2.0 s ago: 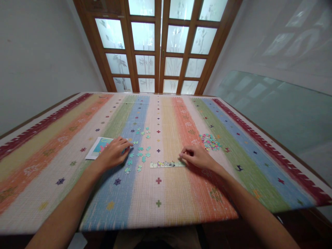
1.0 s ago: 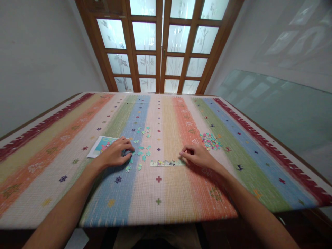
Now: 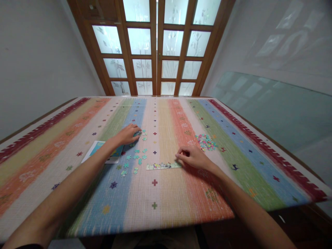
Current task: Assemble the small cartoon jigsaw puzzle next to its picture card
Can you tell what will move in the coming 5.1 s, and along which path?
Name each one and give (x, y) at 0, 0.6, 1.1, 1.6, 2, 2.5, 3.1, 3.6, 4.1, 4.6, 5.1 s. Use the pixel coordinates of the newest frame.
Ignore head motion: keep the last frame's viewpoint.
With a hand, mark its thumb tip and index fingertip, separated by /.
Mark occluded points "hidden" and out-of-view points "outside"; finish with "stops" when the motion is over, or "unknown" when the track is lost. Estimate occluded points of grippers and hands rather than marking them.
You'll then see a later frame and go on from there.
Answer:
teal jigsaw piece: hidden (130, 133) (130, 133) (139, 137) (148, 149) (148, 162) stops
left hand: (138, 136)/(141, 134) (131, 135)/(133, 136) (133, 136)/(132, 137) (137, 137)/(135, 138) (147, 148)/(148, 149) (147, 161)/(148, 163) (147, 160)/(148, 163) (147, 162)/(147, 164) (149, 163)/(147, 164) (149, 155)/(146, 159) (124, 153)/(124, 156)
right hand: (176, 156)/(178, 160) (177, 156)/(179, 160) (177, 156)/(179, 160) (177, 155)/(179, 160) (177, 155)/(179, 160) (177, 156)/(179, 160) (177, 157)/(179, 160) (177, 157)/(178, 161) (178, 163)/(177, 164) (179, 159)/(180, 162) (176, 158)/(185, 164)

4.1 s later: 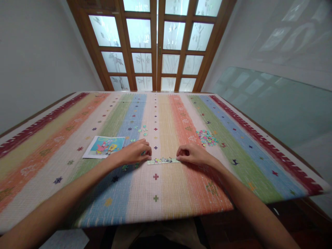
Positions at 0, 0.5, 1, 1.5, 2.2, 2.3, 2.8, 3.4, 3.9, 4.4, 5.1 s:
teal jigsaw piece: (138, 147) (138, 147) (138, 147) (138, 147) (139, 146) (139, 146) (162, 146) (176, 152) (179, 155) stops
left hand: (150, 158)/(148, 160) (150, 150)/(147, 154) (125, 148)/(124, 151) (122, 155)/(122, 155) (138, 147)/(138, 147) (138, 147)/(137, 147) (161, 146)/(161, 146) (174, 149)/(172, 147) (155, 161)/(154, 158) (151, 164)/(150, 160) (151, 163)/(151, 160)
right hand: (178, 159)/(178, 159) (179, 154)/(181, 158) (177, 153)/(185, 159) (177, 153)/(185, 159) (177, 147)/(183, 155) (177, 146)/(184, 154) (176, 147)/(178, 152) (176, 154)/(174, 152) (179, 155)/(180, 156) stops

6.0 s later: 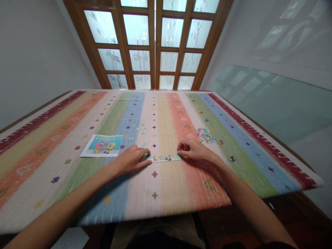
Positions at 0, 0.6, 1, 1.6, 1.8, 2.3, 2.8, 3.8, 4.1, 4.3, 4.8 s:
left hand: (150, 161)/(149, 158) (151, 161)/(149, 158) (146, 151)/(145, 149) (130, 138)/(131, 138) (130, 138)/(130, 140) (132, 138)/(130, 140) (134, 139)/(132, 140) (131, 128)/(134, 127) (132, 130)/(132, 130) (131, 131)/(132, 132) (132, 140)/(133, 141)

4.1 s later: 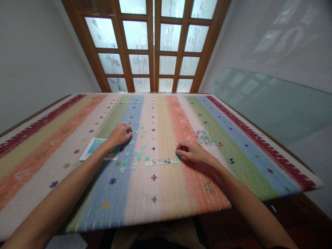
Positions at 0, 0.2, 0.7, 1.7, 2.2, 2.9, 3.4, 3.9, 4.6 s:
left hand: (131, 133)/(131, 133) (131, 134)/(132, 135) (131, 143)/(132, 144) (126, 153)/(126, 154) (131, 153)/(132, 154) (135, 151)/(133, 151) (136, 149)/(137, 148) (135, 150)/(135, 149) (136, 151)/(141, 149)

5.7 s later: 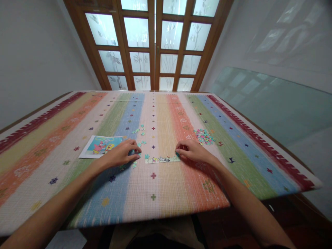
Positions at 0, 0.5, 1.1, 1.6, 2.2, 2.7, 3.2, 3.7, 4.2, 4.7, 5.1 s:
teal jigsaw piece: (140, 154) (145, 153) stops
left hand: (139, 156)/(140, 155) (146, 149)/(144, 151) (148, 150)/(146, 152) (147, 152)/(146, 153) (149, 150)/(147, 153) (149, 150)/(147, 153) (147, 153)/(145, 151) (147, 162)/(144, 155) (136, 146)/(136, 146) (132, 152)/(133, 148) (133, 152)/(131, 150)
right hand: (178, 152)/(177, 154) (178, 152)/(177, 154) (178, 152)/(177, 155) (177, 152)/(177, 154) (177, 152)/(177, 154) (177, 152)/(177, 154) (180, 154)/(179, 155) (181, 161)/(179, 155) (179, 156)/(180, 154) (183, 152)/(179, 152) (183, 151)/(179, 153)

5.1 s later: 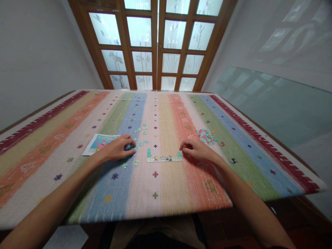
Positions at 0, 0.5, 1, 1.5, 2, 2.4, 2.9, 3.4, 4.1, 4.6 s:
teal jigsaw piece: hidden hidden hidden (127, 157) (127, 157) (128, 157) (141, 153) (173, 149) (178, 149) (178, 149)
left hand: (135, 151)/(133, 149) (139, 143)/(140, 142) (132, 134)/(135, 136) (130, 150)/(132, 148) (122, 155)/(128, 156) (127, 158)/(129, 157) (140, 153)/(140, 154) (172, 150)/(171, 148) (162, 148)/(162, 149) (155, 157)/(154, 154)
right hand: (185, 150)/(181, 152) (184, 150)/(181, 152) (184, 150)/(181, 153) (184, 150)/(182, 153) (184, 150)/(181, 153) (183, 150)/(182, 153) (181, 146)/(180, 148) (175, 150)/(174, 150) (179, 148)/(179, 149) (180, 150)/(178, 151)

